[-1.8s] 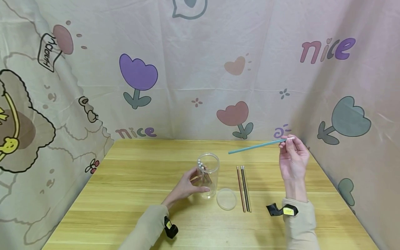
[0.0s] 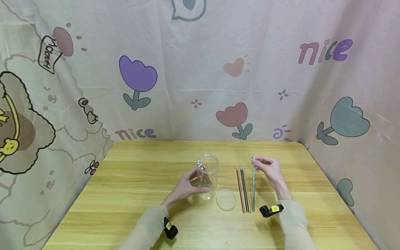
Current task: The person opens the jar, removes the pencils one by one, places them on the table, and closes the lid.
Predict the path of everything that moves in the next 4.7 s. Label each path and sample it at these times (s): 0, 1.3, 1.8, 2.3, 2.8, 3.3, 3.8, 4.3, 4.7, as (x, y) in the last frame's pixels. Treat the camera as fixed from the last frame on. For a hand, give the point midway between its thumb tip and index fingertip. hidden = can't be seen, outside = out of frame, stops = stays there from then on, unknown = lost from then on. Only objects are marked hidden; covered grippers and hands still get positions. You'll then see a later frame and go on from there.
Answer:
right hand: (250, 161) (241, 168) (239, 169) stops

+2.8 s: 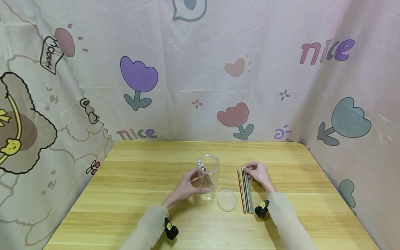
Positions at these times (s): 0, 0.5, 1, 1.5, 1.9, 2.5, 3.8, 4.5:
right hand: (240, 170) (239, 170) (239, 170) (239, 170) (239, 170) (241, 162) (218, 155) (201, 159)

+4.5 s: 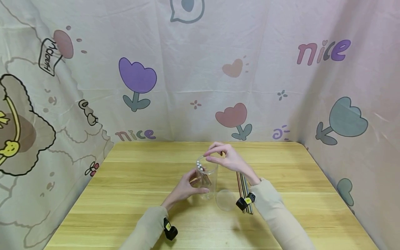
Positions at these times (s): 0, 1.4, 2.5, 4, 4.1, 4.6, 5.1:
teal pencil: hidden hidden (203, 167) (210, 153) (212, 152) (218, 148) (226, 143)
right hand: (199, 160) (194, 166) (194, 161) (214, 142) (216, 141) (227, 136) (241, 131)

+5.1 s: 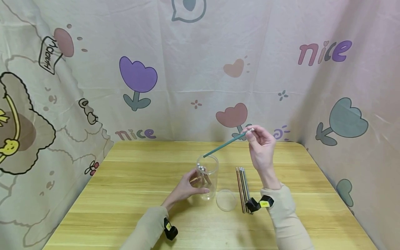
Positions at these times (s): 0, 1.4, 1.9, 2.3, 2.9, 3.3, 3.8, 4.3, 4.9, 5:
teal pencil: (227, 143) (251, 153) (254, 162) (255, 169) (255, 176) (254, 179) (254, 184) (254, 187) stops
right hand: (243, 131) (264, 135) (258, 141) (254, 146) (250, 153) (247, 156) (246, 161) (245, 164) (245, 167) (244, 168)

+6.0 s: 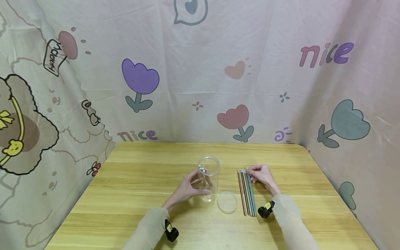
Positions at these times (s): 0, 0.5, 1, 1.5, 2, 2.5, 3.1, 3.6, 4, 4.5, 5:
right hand: (242, 172) (241, 173) (241, 174) (241, 174) (241, 174) (242, 174) (242, 174) (243, 171) (243, 166) (238, 158) (228, 155)

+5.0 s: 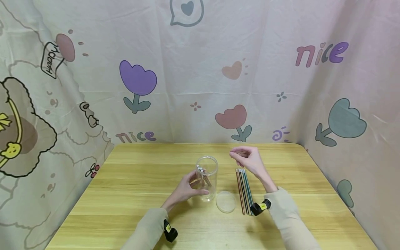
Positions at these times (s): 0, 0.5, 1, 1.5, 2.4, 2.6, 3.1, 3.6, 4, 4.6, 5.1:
golden brown pencil: hidden hidden hidden hidden (202, 167) (203, 168) (203, 169) (203, 169) (204, 168) (207, 162) (211, 155)
right hand: (225, 154) (208, 159) (197, 162) (192, 166) (193, 164) (194, 164) (194, 166) (194, 165) (196, 160) (204, 149) (215, 142)

